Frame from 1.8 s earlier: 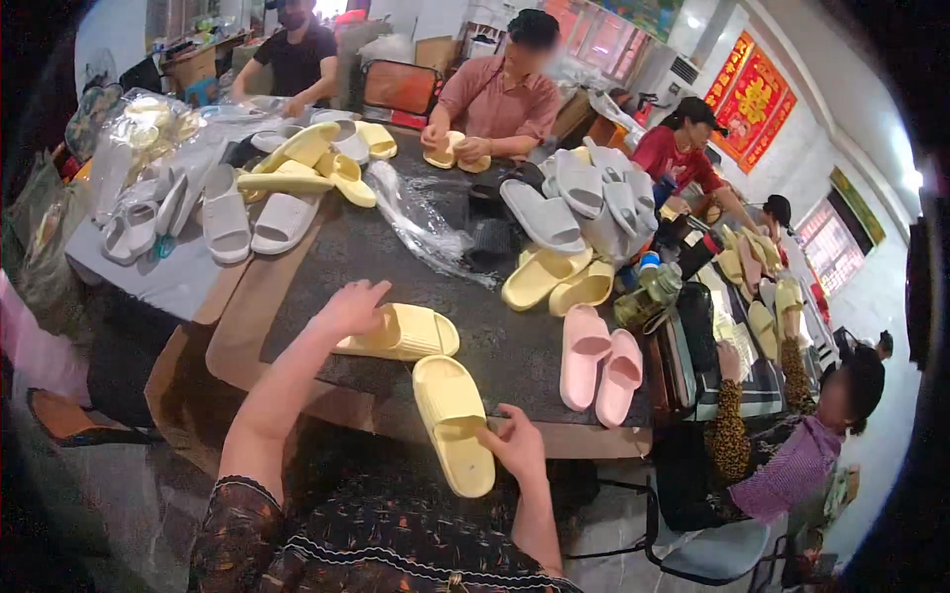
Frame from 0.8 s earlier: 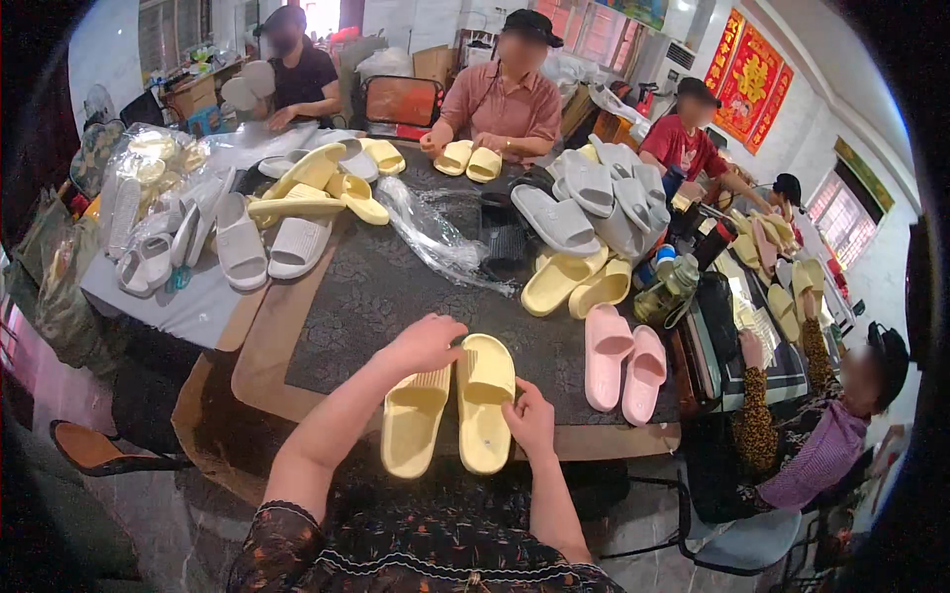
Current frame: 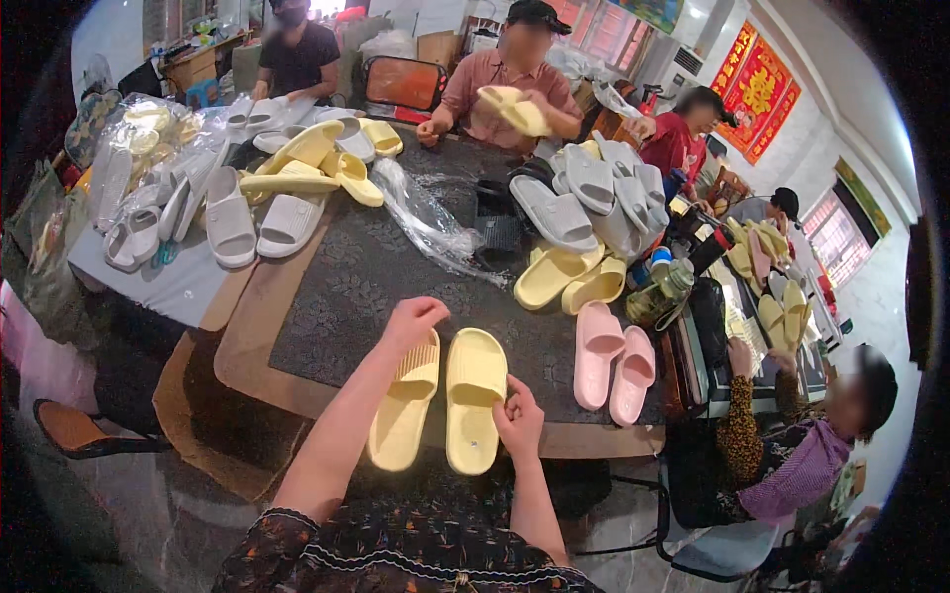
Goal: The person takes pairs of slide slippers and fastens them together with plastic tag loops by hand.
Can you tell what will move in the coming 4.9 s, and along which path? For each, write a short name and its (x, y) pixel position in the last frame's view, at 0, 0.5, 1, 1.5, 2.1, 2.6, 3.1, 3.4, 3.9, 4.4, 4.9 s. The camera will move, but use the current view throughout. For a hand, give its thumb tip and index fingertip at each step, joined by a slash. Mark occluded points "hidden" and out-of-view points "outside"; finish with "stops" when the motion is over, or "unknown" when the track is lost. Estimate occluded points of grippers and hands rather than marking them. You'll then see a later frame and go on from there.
yellow slide slipper: (404, 403) (404, 403) (404, 403) (404, 403) (404, 403) (404, 403) (404, 403) (395, 401) (401, 381) (390, 330) (403, 370)
yellow slide slipper: (475, 400) (465, 398) (465, 398) (465, 398) (465, 398) (465, 398) (465, 398) (464, 397) (477, 398) (457, 375) (469, 383)
left hand: (444, 311)/(444, 311) (431, 293)/(434, 293) (450, 326)/(449, 321) (439, 306)/(440, 305) (432, 300)/(433, 300) (436, 300)/(434, 300) (443, 310)/(439, 303) (425, 400)/(429, 379) (438, 335)/(440, 330) (441, 304)/(442, 304) (428, 327)/(421, 325)
right hand: (499, 399)/(510, 378) (464, 337)/(471, 326) (480, 308)/(477, 310) (459, 320)/(462, 319) (458, 322)/(462, 317) (469, 308)/(468, 307) (456, 320)/(457, 320) (458, 317)/(459, 319) (458, 314)/(452, 310) (455, 316)/(459, 305) (451, 324)/(456, 315)

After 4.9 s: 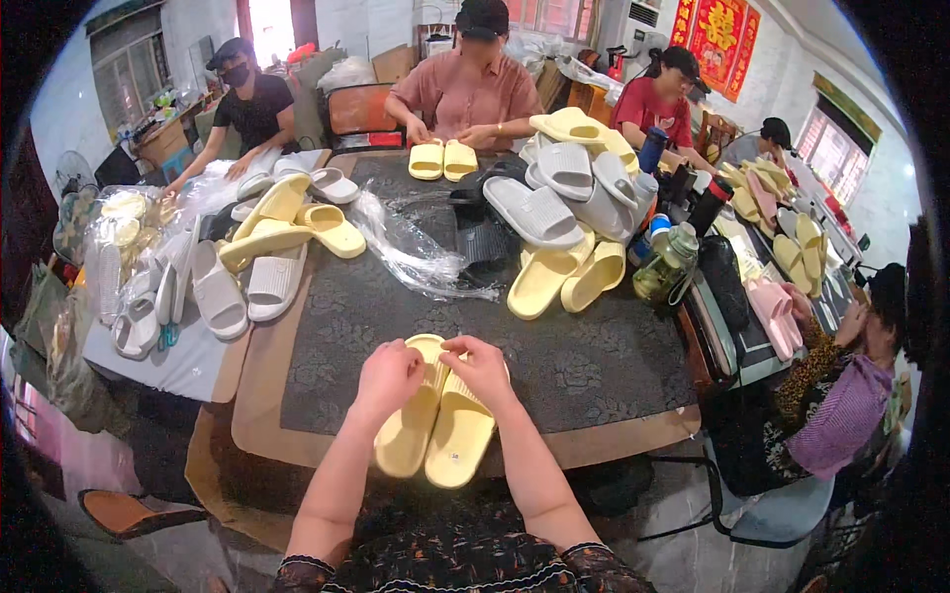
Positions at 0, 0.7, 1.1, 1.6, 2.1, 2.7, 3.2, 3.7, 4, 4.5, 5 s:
grey slide slipper: (218, 291) (218, 291) (218, 291) (218, 291) (218, 291) (218, 291) (218, 291) (218, 291) (218, 291) (218, 292) (246, 339)
left hand: (421, 366)/(415, 365) (433, 358)/(431, 355) (438, 361)/(435, 355) (436, 363)/(435, 359) (437, 369)/(435, 363) (438, 365)/(436, 361) (435, 365)/(435, 361) (437, 353)/(437, 351) (431, 352)/(428, 337) (245, 296)/(219, 271) (258, 313)/(243, 315)
right hand: (445, 358)/(449, 347) (450, 359)/(454, 355) (451, 358)/(452, 354) (449, 365)/(451, 361) (450, 365)/(453, 364) (451, 364)/(452, 362) (453, 360)/(455, 358) (481, 358)/(486, 358) (472, 438)/(486, 423) (435, 436)/(469, 415) (445, 415)/(466, 415)

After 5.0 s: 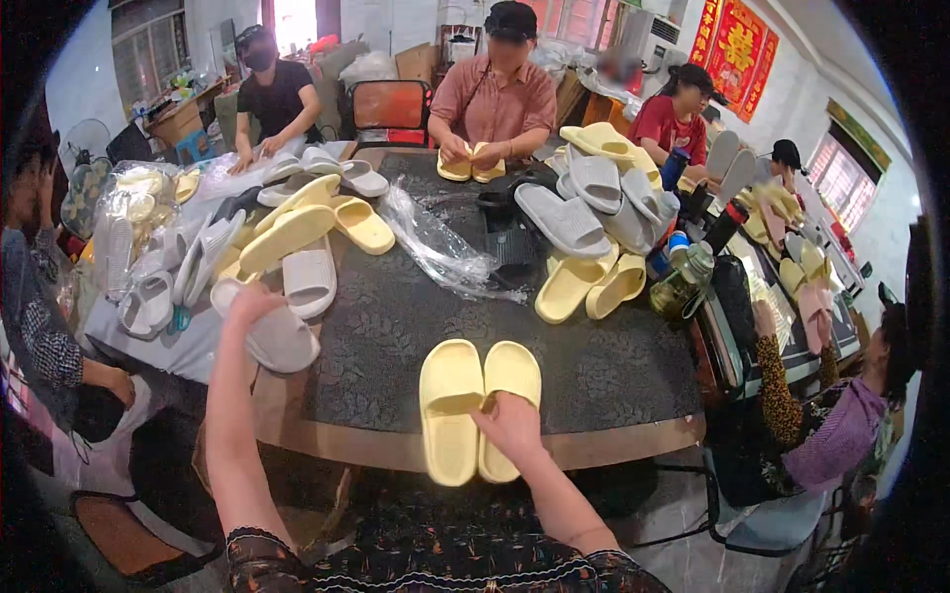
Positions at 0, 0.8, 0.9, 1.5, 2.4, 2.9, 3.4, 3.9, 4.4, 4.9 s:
yellow slide slipper: (451, 411) (621, 374) stops
yellow slide slipper: (509, 408) (656, 366) stops
grey slide slipper: (267, 325) (474, 400) (474, 400) (501, 405) (505, 411) (501, 418) stops
grey slide slipper: (309, 273) (391, 358) (392, 358) (433, 407) (444, 419) stops
clear plastic tag loop: hidden hidden hidden hidden (468, 337) (474, 324) (471, 316) (472, 322) stops
left hand: (283, 298)/(266, 299) (395, 348)/(395, 322) (376, 332)/(378, 301) (413, 427)/(391, 382) (463, 337)/(464, 332) (464, 319)/(465, 316) (462, 315)/(463, 313) (466, 319)/(467, 319) (465, 319)/(467, 318) (465, 325)/(466, 329)
right hand: (474, 411)/(493, 412) (584, 385)/(600, 371) (560, 396)/(575, 379) (526, 400)/(535, 377) (526, 407)/(539, 385) (521, 347)/(526, 342) (479, 321)/(477, 319) (478, 326)/(477, 326) (475, 326)/(476, 324) (473, 333)/(473, 332)

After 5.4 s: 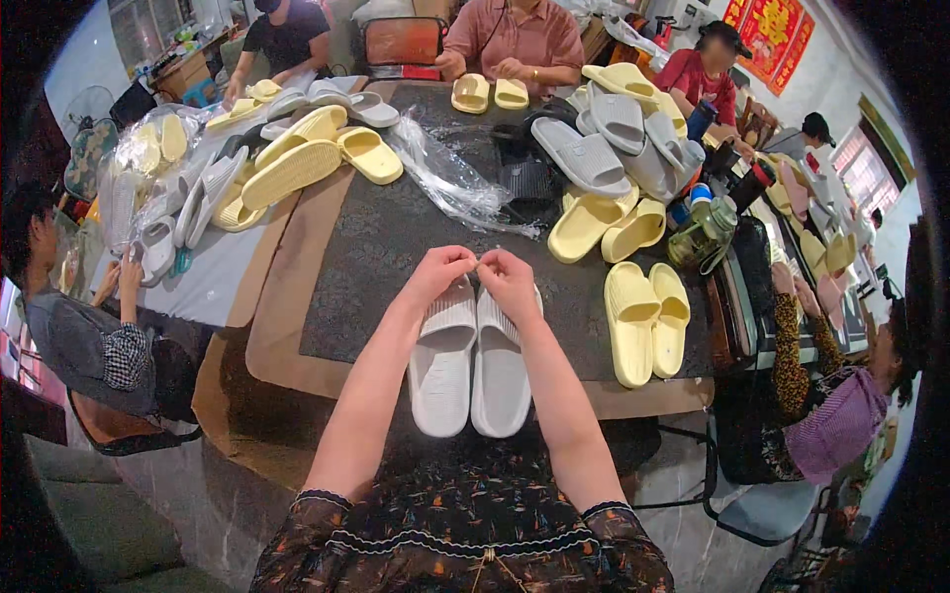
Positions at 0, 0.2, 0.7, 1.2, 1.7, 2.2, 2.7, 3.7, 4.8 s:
left hand: (474, 263)/(475, 267) (474, 262)/(475, 266) (471, 257)/(474, 260) (472, 263)/(473, 266) (467, 252)/(471, 252) (473, 257)/(474, 259) (467, 252)/(468, 253) (470, 254)/(471, 252) (452, 239)/(454, 241)
right hand: (481, 268)/(480, 266) (481, 267)/(481, 265) (481, 261)/(481, 260) (481, 266)/(481, 265) (488, 260)/(490, 258) (486, 261)/(489, 258) (492, 258)/(493, 255) (487, 260)/(488, 258) (472, 364)/(494, 359)

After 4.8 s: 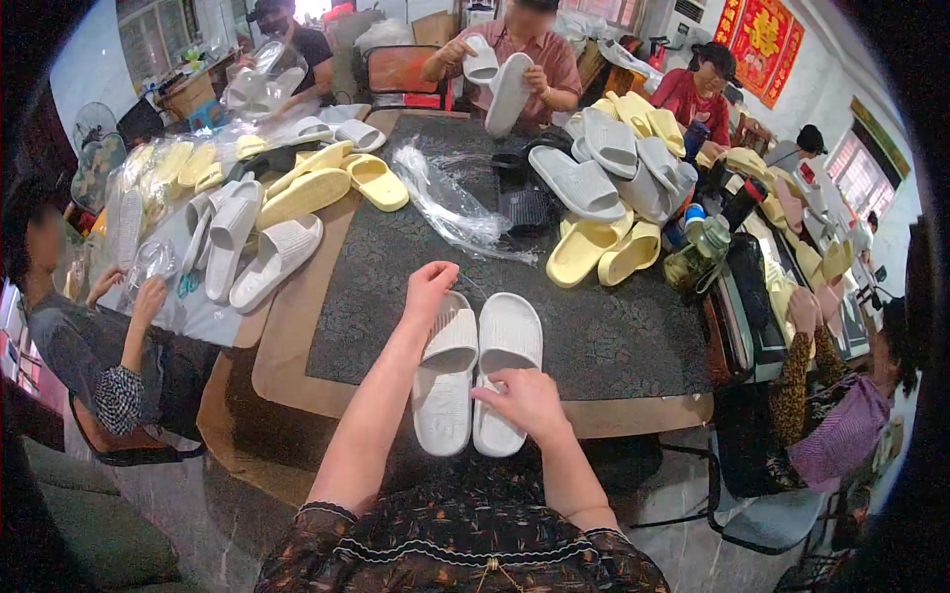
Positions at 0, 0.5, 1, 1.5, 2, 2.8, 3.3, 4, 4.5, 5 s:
grey slide slipper: (506, 372) (504, 370) (592, 387) (699, 353) (694, 366) stops
grey slide slipper: (445, 374) (444, 377) (537, 396) (657, 347) stops
grey slide slipper: (278, 261) (278, 261) (270, 266) (300, 284) (462, 359) (503, 381) stops
grey slide slipper: (232, 237) (232, 237) (232, 237) (232, 237) (352, 300) (442, 362) (440, 377) (446, 370) stops
clear plastic tag loop: hidden hidden hidden hidden (400, 336) hidden hidden (481, 381) (484, 301) (487, 312)
left hand: (456, 266)/(458, 268) (448, 266)/(452, 265) (324, 276)/(309, 263) (337, 300)/(321, 282) (486, 400)/(483, 364) (420, 372)/(402, 361) (417, 391)/(401, 370) (461, 394)/(468, 383) (481, 311)/(479, 304) (482, 318)/(482, 313)
right hand: (476, 385)/(498, 381) (470, 362)/(490, 366) (573, 391)/(589, 394) (679, 347)/(692, 350) (541, 380)/(557, 356) (523, 370)/(538, 346) (529, 375)/(543, 354) (497, 393)/(498, 385) (492, 310)/(491, 305) (497, 310)/(497, 309)

